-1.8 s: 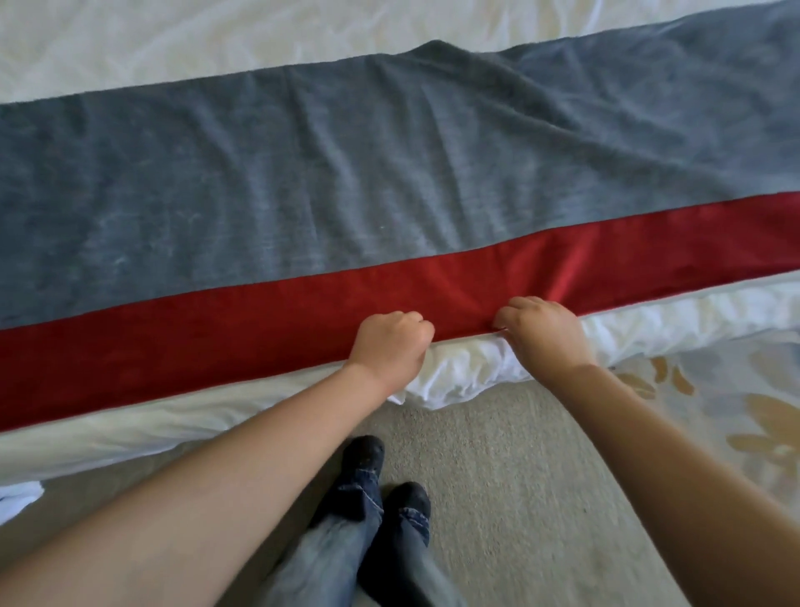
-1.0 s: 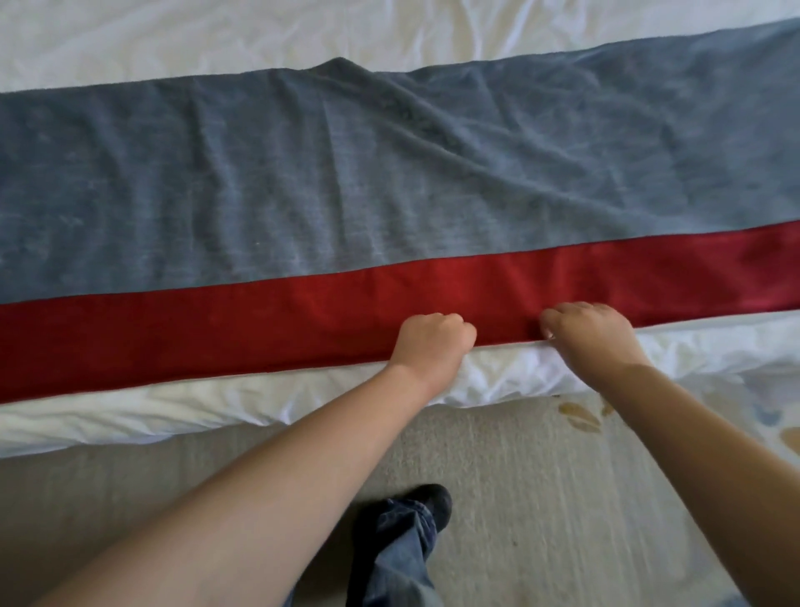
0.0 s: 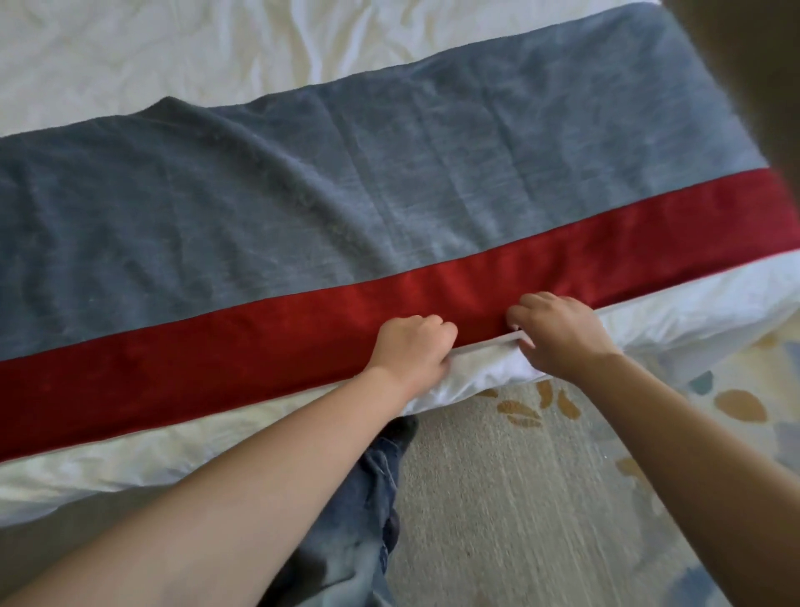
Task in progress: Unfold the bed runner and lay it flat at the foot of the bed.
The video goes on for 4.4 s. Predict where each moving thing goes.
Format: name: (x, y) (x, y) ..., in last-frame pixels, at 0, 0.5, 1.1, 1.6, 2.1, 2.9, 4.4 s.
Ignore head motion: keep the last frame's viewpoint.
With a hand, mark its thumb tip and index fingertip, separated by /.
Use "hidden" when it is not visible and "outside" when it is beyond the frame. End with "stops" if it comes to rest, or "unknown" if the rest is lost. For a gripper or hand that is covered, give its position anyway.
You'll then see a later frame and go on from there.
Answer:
gray-blue bed runner with red stripe: (94, 269) (294, 210) (400, 201) (439, 199) (414, 169) (417, 213) (458, 175)
left hand: (444, 343)/(443, 342) (591, 299)/(592, 303) (650, 290)/(646, 291) (694, 272)/(700, 274) (678, 131)/(648, 118) (421, 56)/(432, 50) (491, 30)/(484, 41)
right hand: (523, 333)/(513, 326) (665, 286)/(641, 286) (737, 279)/(717, 276) (791, 283)/(761, 279) (734, 131)/(722, 113) (535, 26)/(512, 27) (592, 18)/(592, 19)

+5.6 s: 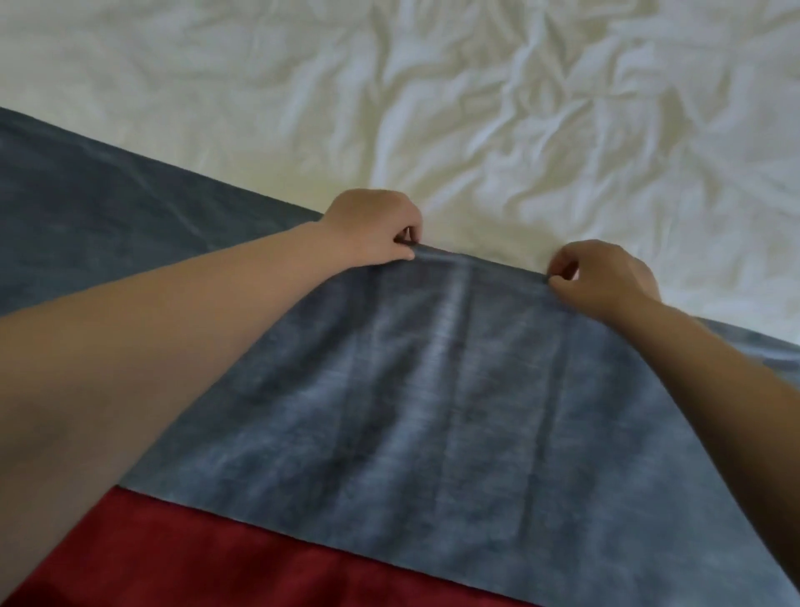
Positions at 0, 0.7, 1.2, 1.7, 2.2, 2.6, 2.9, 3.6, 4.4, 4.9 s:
gray-blue bed runner with red stripe: (238, 426) (74, 370) (88, 353) (105, 342) (108, 356) (108, 356) (108, 356) (100, 362) (72, 361) (72, 361)
left hand: (415, 247)/(415, 238) (226, 182)/(218, 183) (201, 177)/(193, 174) (134, 129)/(138, 140) (39, 64)/(64, 42) (0, 318)/(19, 283) (67, 494)/(85, 448) (35, 603)/(74, 583) outside outside
right hand: (555, 278)/(551, 281) (345, 225)/(352, 233) (316, 193)/(343, 221) (280, 188)/(290, 197) (234, 107)/(272, 83) (190, 311)/(242, 290) (196, 492)/(238, 456) outside/(175, 602) (75, 594)/(122, 525) outside/(28, 351)

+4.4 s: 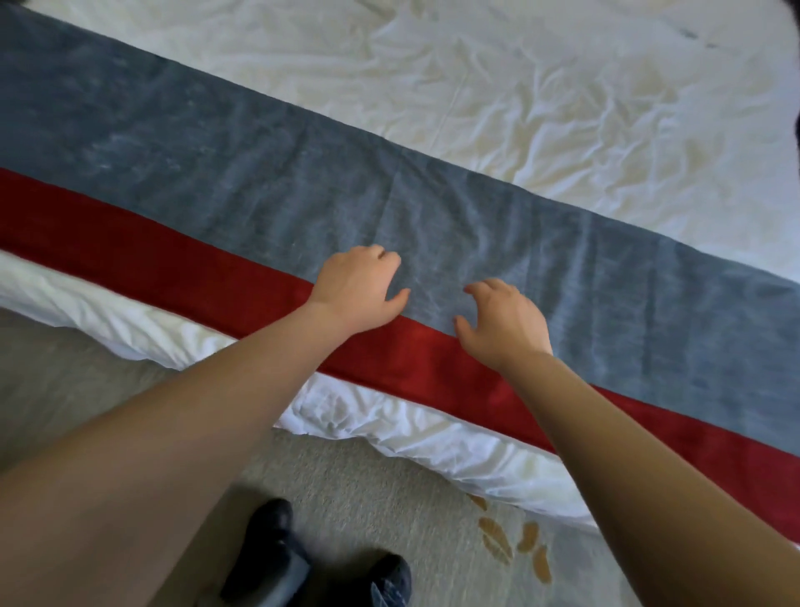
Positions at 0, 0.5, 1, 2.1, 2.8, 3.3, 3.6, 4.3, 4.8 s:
gray-blue bed runner with red stripe: (369, 244) (369, 244) (369, 244) (378, 284) (380, 294) (384, 299) (388, 299) (388, 299) (276, 274)
left hand: (407, 288)/(389, 268) (320, 202)/(307, 189) (343, 144)/(334, 136) (400, 144)/(395, 144) (395, 143)/(389, 140) (369, 135)/(363, 133) (367, 112)/(359, 112) (227, 56)/(223, 56) (102, 36)/(121, 41)
right hand: (457, 314)/(468, 291) (374, 224)/(393, 214) (375, 157)/(387, 154) (416, 154)/(419, 153) (416, 144)/(417, 151) (413, 144)/(416, 150) (408, 136)/(417, 135) (268, 85)/(284, 82) (159, 49)/(172, 53)

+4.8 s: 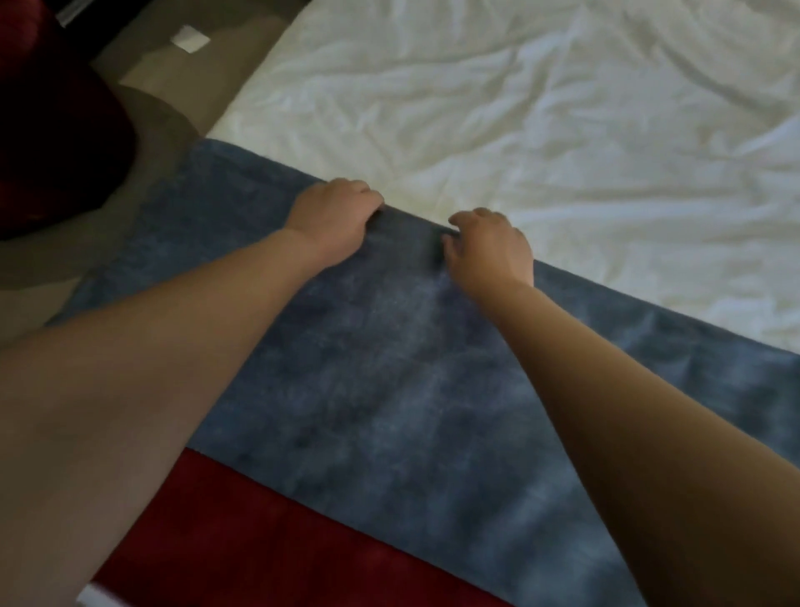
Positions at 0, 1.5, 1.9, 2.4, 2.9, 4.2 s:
gray-blue bed runner with red stripe: (525, 488) (467, 424) (384, 422) (341, 389) (328, 381) outside
left hand: (360, 208)/(378, 203) (258, 152)/(280, 154) (176, 159)/(206, 151) (200, 145)/(209, 144) (190, 130)/(202, 131) outside
right hand: (451, 228)/(456, 221) (376, 179)/(382, 181) (294, 168)/(302, 181) (244, 151)/(260, 166) (255, 144)/(271, 148) outside

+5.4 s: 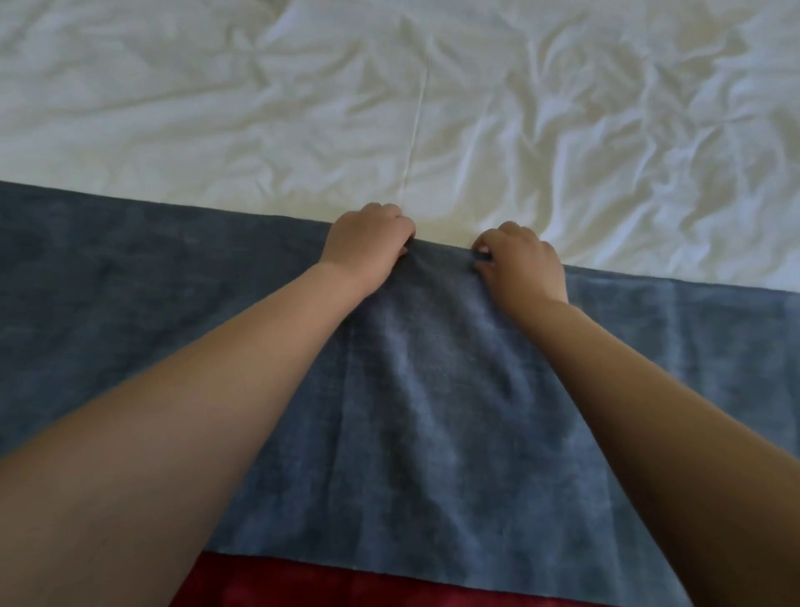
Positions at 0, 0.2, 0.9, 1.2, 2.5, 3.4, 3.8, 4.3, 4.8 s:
gray-blue bed runner with red stripe: (340, 444) (341, 443) (340, 442) (337, 441) (332, 499) (344, 565) (341, 546) (334, 495) (327, 482)
left hand: (404, 240)/(403, 236) (415, 237)/(410, 236) (411, 211)/(414, 226) (428, 240)/(419, 241) outside/(423, 563) outside outside outside outside
right hand: (482, 255)/(479, 249) (493, 247)/(483, 251) (515, 248)/(514, 255) (540, 254)/(543, 261) outside/(568, 585) outside outside outside outside

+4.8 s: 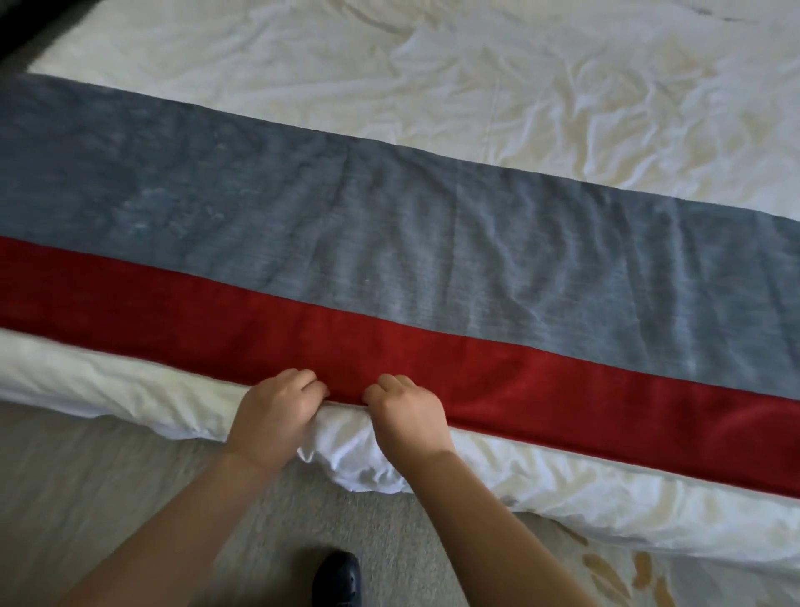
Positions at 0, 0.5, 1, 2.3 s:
left hand: (302, 420)/(312, 410) (411, 432)/(422, 429) (465, 452)/(476, 453) (468, 176)/(463, 155)
right hand: (395, 442)/(381, 428) (495, 452)/(494, 436) (544, 476)/(540, 460) (478, 186)/(484, 167)

